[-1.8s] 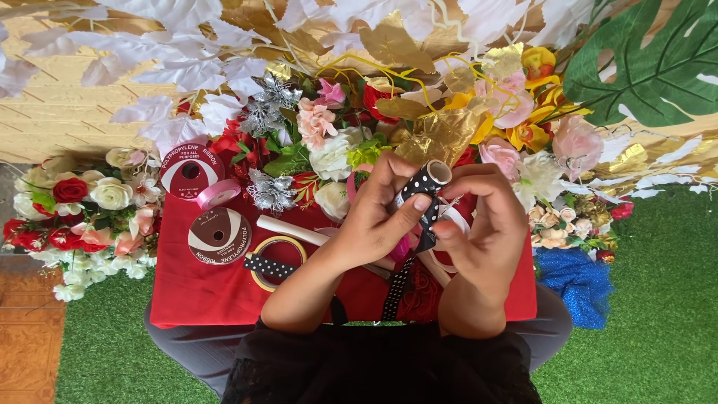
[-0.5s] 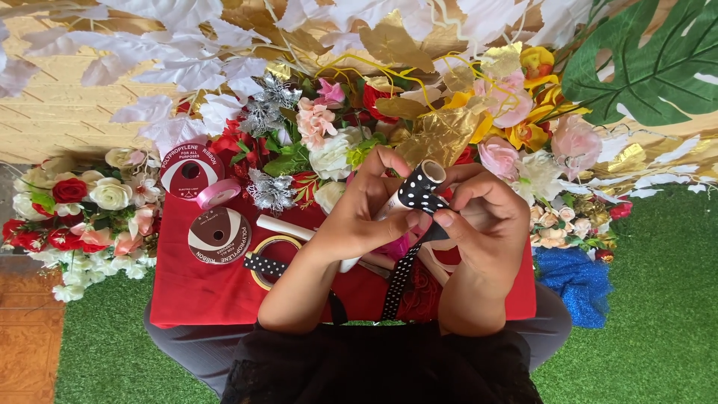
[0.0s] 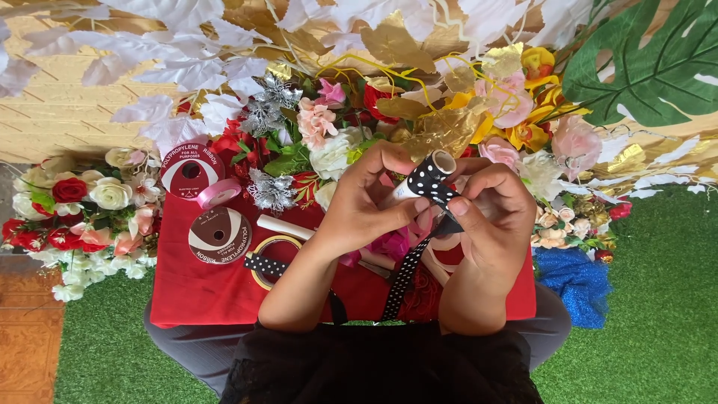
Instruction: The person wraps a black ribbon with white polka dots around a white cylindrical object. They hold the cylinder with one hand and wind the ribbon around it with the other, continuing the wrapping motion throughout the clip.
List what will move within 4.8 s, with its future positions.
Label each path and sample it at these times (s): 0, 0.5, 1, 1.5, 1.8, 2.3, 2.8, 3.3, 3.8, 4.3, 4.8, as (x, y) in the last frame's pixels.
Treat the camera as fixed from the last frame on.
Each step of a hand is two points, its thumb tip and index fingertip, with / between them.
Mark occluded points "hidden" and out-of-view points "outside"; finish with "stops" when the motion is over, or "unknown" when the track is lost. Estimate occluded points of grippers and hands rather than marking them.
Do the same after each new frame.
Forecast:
white cylindrical tube: (406, 192) (415, 179) (415, 184) (415, 175) (408, 172) (406, 175) (408, 178) (407, 186) (404, 204) (399, 221) (420, 199)
left hand: (418, 201)/(408, 168) (425, 187)/(436, 158) (432, 199)/(430, 159) (429, 177)/(439, 145) (421, 179)/(404, 128) (424, 182)/(413, 151) (426, 183)/(414, 148) (406, 185)/(404, 143) (400, 189)/(408, 155) (421, 227)/(432, 192) (419, 207)/(430, 188)
right hand: (449, 200)/(468, 199) (450, 187)/(467, 186) (455, 180)/(469, 181) (457, 180)/(468, 180) (458, 186)/(469, 187) (466, 196)/(475, 199) (465, 193)/(474, 194) (457, 190)/(460, 187) (456, 196)/(462, 193) (450, 196)/(455, 197) (453, 200)/(462, 202)

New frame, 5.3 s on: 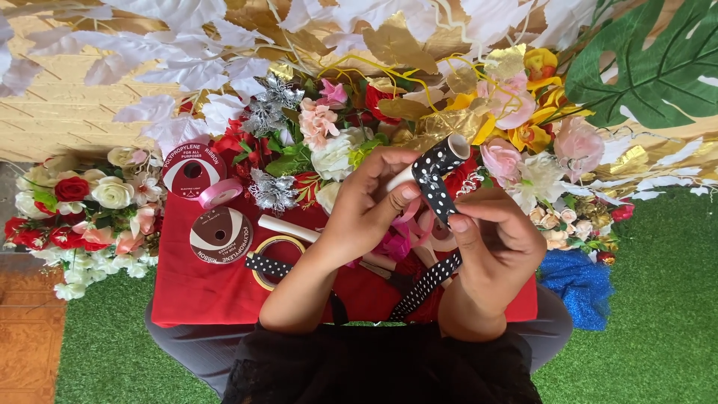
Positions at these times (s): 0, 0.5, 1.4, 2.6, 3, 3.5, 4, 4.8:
white cylindrical tube: (404, 178) (398, 175) (390, 172) (387, 210) (391, 203) (396, 202) (388, 195) (394, 191)
black ribbon with white polka dots: (445, 211) (449, 215) (454, 221) (444, 214) (440, 210) (439, 196) (436, 196) (446, 220)
left hand: (415, 188)/(418, 156) (418, 185)/(404, 152) (416, 175)/(398, 155) (407, 231)/(406, 188) (409, 218)/(411, 200) (398, 192)/(424, 168) (380, 178)/(399, 131) (414, 202)/(406, 158)
right hand: (450, 212)/(457, 210) (455, 218)/(464, 216) (471, 238)/(478, 229) (456, 213)/(461, 210) (454, 206)/(456, 202) (448, 189)/(448, 183) (446, 188)/(448, 184) (462, 222)/(461, 218)

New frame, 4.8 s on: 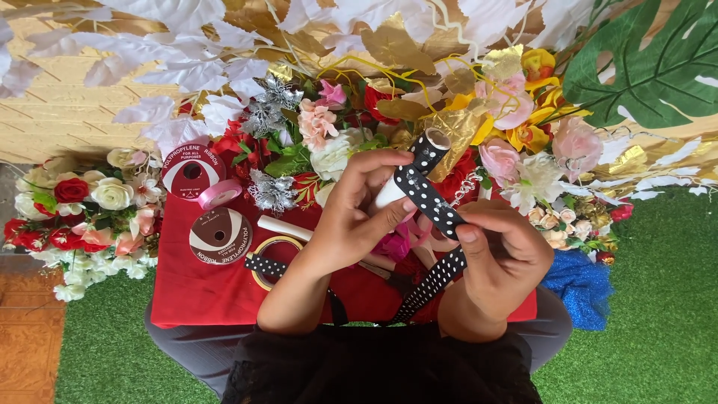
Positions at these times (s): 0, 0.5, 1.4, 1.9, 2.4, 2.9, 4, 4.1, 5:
white cylindrical tube: (393, 191) (388, 202) (392, 207) (402, 204) (399, 204) (413, 186) (400, 196) (398, 192) (408, 180)
black ribbon with white polka dots: (445, 220) (440, 209) (442, 204) (441, 203) (444, 214) (444, 212) (444, 203) (442, 196) (445, 196)
left hand: (413, 202)/(405, 158) (398, 205)/(401, 153) (403, 213)/(414, 172) (399, 186)/(430, 172) (418, 216)/(409, 184) (410, 180)/(418, 157) (421, 209)/(408, 170) (418, 202)/(402, 170) (415, 185)/(417, 159)
right hand: (461, 221)/(460, 218) (456, 206)/(452, 204) (452, 192)/(451, 190) (447, 193)/(447, 189) (446, 185)/(450, 185) (446, 177)/(450, 174) (447, 177)/(448, 177) (446, 184)/(448, 182) (450, 176)/(453, 172)

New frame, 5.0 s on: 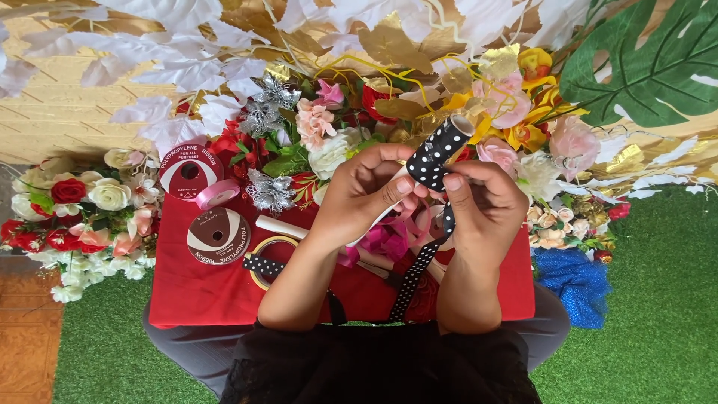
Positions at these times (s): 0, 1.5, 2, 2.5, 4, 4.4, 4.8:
white cylindrical tube: (406, 180) (425, 189) (421, 191) (427, 198) (419, 198) stops
black ribbon with white polka dots: (443, 195) (445, 200) (447, 205) (450, 211) (438, 210) (441, 208) (442, 214)
left hand: (414, 185)/(416, 158) (444, 195)/(430, 176) (438, 199)/(421, 177) (442, 204)/(423, 180) (427, 204)/(424, 191) (429, 209)/(419, 190) (431, 215)/(415, 195)
right hand: (448, 175)/(451, 171) (469, 178)/(474, 181) (468, 179)/(469, 179) (468, 181)/(472, 183) (457, 195)/(466, 195) (460, 193)/(466, 194) (462, 203)/(468, 202)

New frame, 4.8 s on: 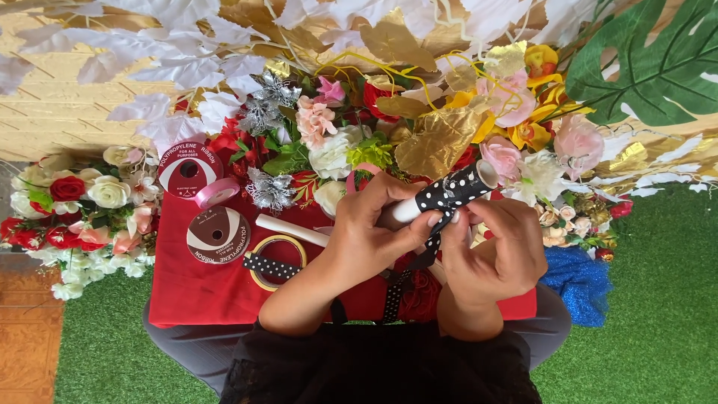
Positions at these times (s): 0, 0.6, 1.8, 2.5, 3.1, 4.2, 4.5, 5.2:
white cylindrical tube: (422, 203) (434, 213) (437, 220) (431, 208) (423, 199) (420, 203) (427, 205) (428, 228)
black ribbon with white polka dots: (443, 215) (452, 217) (459, 220) (453, 223) (445, 216) (443, 217) (449, 218) (443, 227)
left hand: (432, 216)/(416, 196) (446, 228)/(433, 207) (447, 230)/(434, 208) (443, 221)/(439, 204) (436, 210)/(426, 190) (431, 214)/(426, 196) (444, 221)/(435, 198) (435, 224)/(443, 216)
right hand: (464, 204)/(470, 203) (490, 204)/(498, 204) (472, 212)/(483, 220) (472, 209)/(476, 218) (463, 195)/(470, 196) (462, 205)/(468, 206) (467, 202)/(475, 208) (485, 218)/(483, 222)

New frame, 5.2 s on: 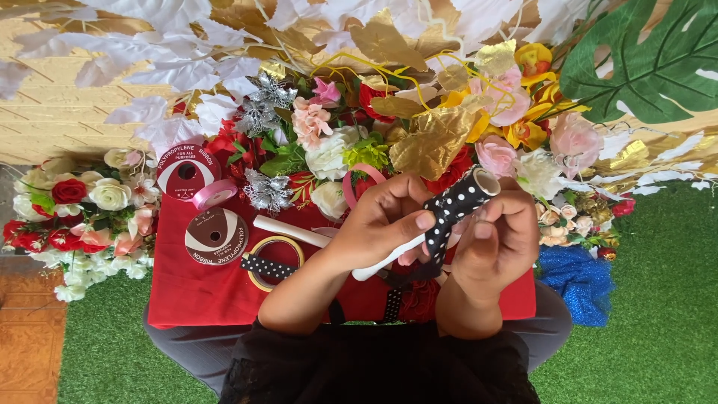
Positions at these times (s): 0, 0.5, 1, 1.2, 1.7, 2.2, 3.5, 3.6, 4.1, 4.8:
white cylindrical tube: (424, 228) (414, 219) (406, 227) (405, 226) (414, 223) (425, 213) (422, 220) (418, 213) (422, 216) (429, 213)
black ribbon with white polka dots: (440, 227) (428, 221) (416, 227) (414, 227) (428, 224) (445, 218) (439, 231) (437, 227) (447, 225) (443, 223)
left hand: (431, 223)/(439, 216) (418, 213)/(423, 205) (413, 199)/(417, 213) (412, 197)/(416, 210) (418, 215)/(425, 211) (436, 225)/(425, 207) (432, 232)/(429, 214) (427, 224)/(424, 210) (438, 231)/(427, 207) (434, 222)/(436, 213)
right hand: (481, 217)/(480, 222) (459, 212)/(472, 205) (477, 209)/(473, 205) (461, 213)/(481, 206) (454, 213)/(465, 212) (470, 207)/(482, 213) (512, 219)/(510, 217) (495, 224)/(496, 219) (467, 215)/(477, 216) (477, 213)/(480, 217)

